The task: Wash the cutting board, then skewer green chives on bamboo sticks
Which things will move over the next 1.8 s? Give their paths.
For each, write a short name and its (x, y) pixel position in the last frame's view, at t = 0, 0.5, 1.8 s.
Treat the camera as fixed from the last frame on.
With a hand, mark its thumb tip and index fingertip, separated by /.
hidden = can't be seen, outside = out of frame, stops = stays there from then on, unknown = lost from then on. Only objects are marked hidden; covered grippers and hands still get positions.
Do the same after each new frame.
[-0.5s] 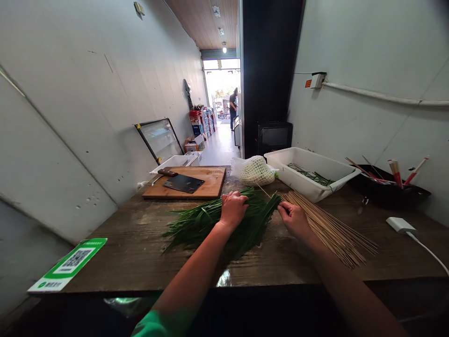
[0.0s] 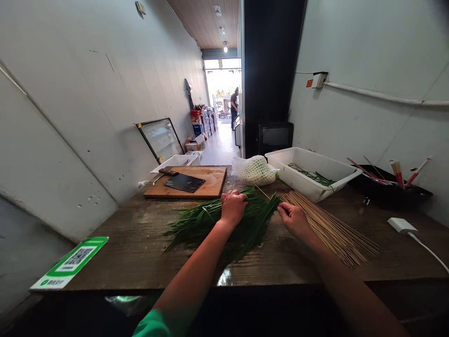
left hand: (247, 203)/(247, 201) (246, 197)/(248, 196) (246, 193)/(249, 190)

